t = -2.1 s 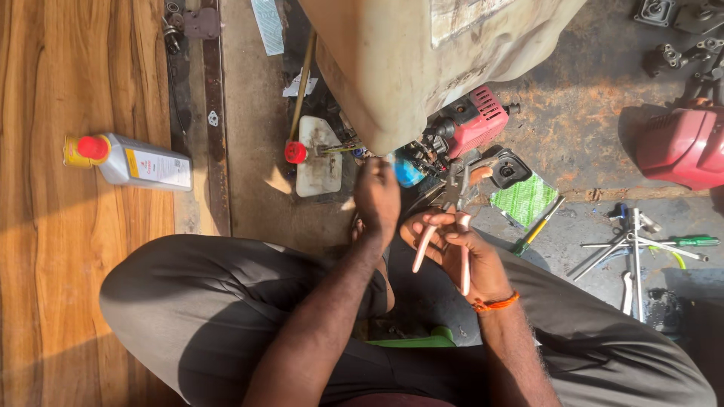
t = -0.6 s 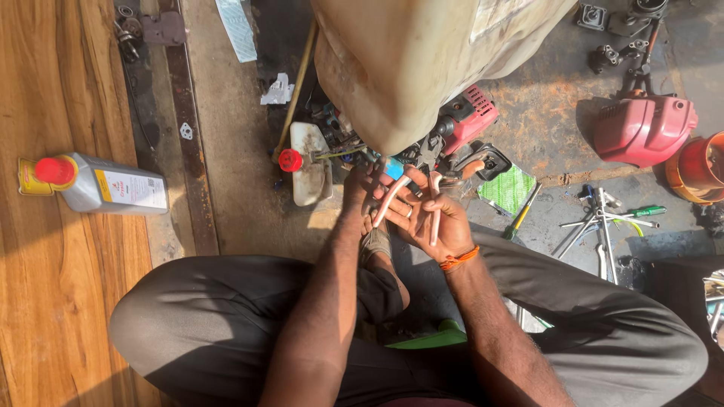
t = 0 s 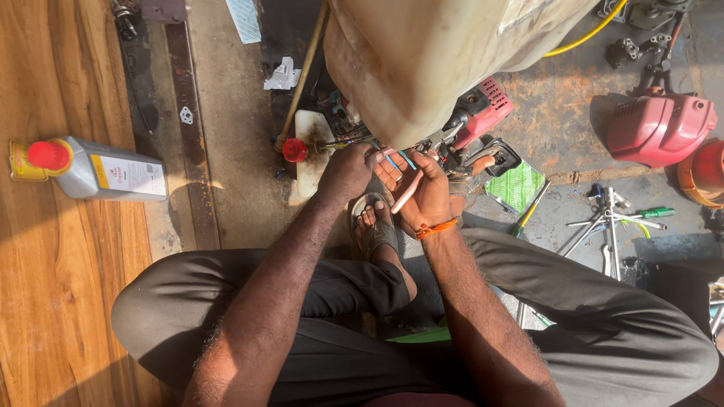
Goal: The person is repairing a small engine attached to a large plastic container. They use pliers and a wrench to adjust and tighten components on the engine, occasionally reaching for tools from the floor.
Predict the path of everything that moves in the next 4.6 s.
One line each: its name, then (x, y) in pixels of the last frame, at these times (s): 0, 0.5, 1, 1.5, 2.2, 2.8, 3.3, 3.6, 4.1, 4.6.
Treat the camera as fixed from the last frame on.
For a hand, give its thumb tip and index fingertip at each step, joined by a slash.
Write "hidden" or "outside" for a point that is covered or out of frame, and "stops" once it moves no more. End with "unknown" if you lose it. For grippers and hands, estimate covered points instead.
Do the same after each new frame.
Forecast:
pink-handled pliers: (416, 172) (414, 173) (420, 175) (416, 173) (397, 193) (547, 220) (574, 223) (560, 232) stops
L-shaped steel socket wrench: (581, 236) (581, 236) (581, 236) (581, 236) (581, 236) hidden hidden hidden (579, 202) (465, 168)
left hand: (383, 152)/(375, 149) (393, 172)/(383, 171) (406, 175)/(400, 171) (395, 171)/(385, 167) (380, 188)/(370, 203) (425, 134)/(435, 153) (374, 139)/(368, 146) (387, 152)/(387, 161) (439, 151)/(435, 155) (433, 136)/(441, 141)
right hand: (416, 155)/(406, 153) (417, 160)/(406, 149) (424, 160)/(415, 157) (424, 160)/(403, 146) (393, 168)/(384, 174) (545, 205)/(525, 201) (548, 222)/(562, 217) (575, 245)/(580, 248) (576, 216)/(571, 218) (480, 207)/(473, 215)

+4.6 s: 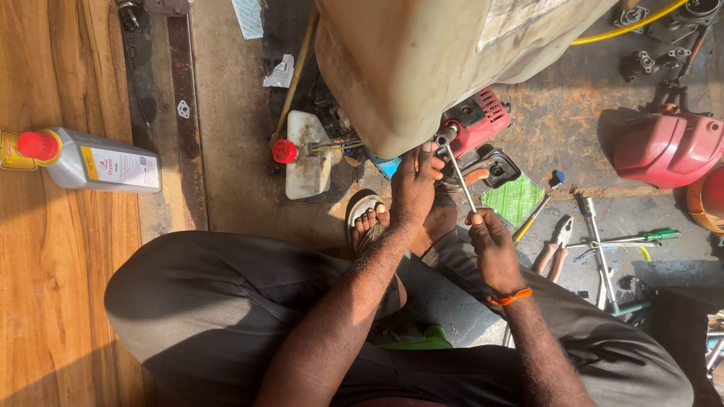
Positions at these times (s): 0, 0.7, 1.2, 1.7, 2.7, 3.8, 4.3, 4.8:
L-shaped steel socket wrench: (460, 179) hidden hidden hidden hidden (448, 205) (455, 194) (510, 101)
left hand: (428, 145)/(437, 149) (452, 134)/(442, 134) (451, 128)/(435, 127) (448, 120)/(439, 121) (457, 130)/(444, 113) (453, 136)/(437, 121) (461, 128)/(441, 120) (445, 133)/(436, 141)
right hand: (474, 219)/(467, 227) (396, 193)/(389, 183) (443, 206)/(429, 223) (506, 202)/(510, 206) (433, 229)/(437, 208) (443, 221)/(459, 199) (458, 219)/(459, 207) (525, 88)/(520, 92)

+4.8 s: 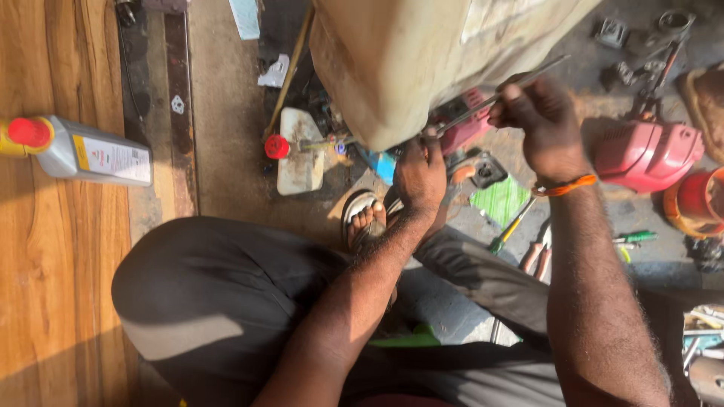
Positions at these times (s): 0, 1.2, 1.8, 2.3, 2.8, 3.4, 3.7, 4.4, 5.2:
spark plug: hidden hidden hidden hidden (423, 123) (517, 211) (529, 219) (530, 232) (451, 204)
left hand: (433, 133)/(426, 142) (430, 119)/(419, 120) (431, 116)/(417, 120) (434, 114)/(420, 117) (417, 107)/(413, 118) (517, 204)/(503, 228) (530, 214)/(512, 235) (527, 224)/(517, 239) (458, 202)/(441, 207)
right hand: (509, 90)/(504, 94) (511, 234)/(516, 235) (511, 234)/(517, 235) (511, 234)/(516, 235) (510, 234)/(516, 235) (535, 218)/(518, 199) (530, 228)/(524, 212) (522, 239)/(538, 225) (496, 224)/(497, 224)

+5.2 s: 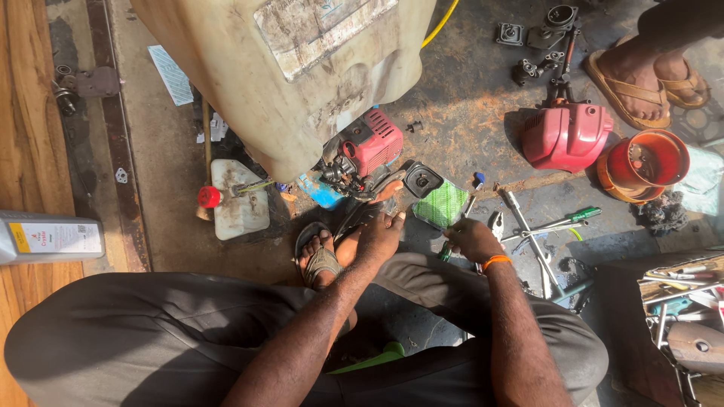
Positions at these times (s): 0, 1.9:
sprayer with large plastic tank and red engine: (311, 79) (327, 65)
left hand: (404, 215)/(392, 223) outside
right hand: (444, 228)/(448, 229) (424, 184)/(416, 205)

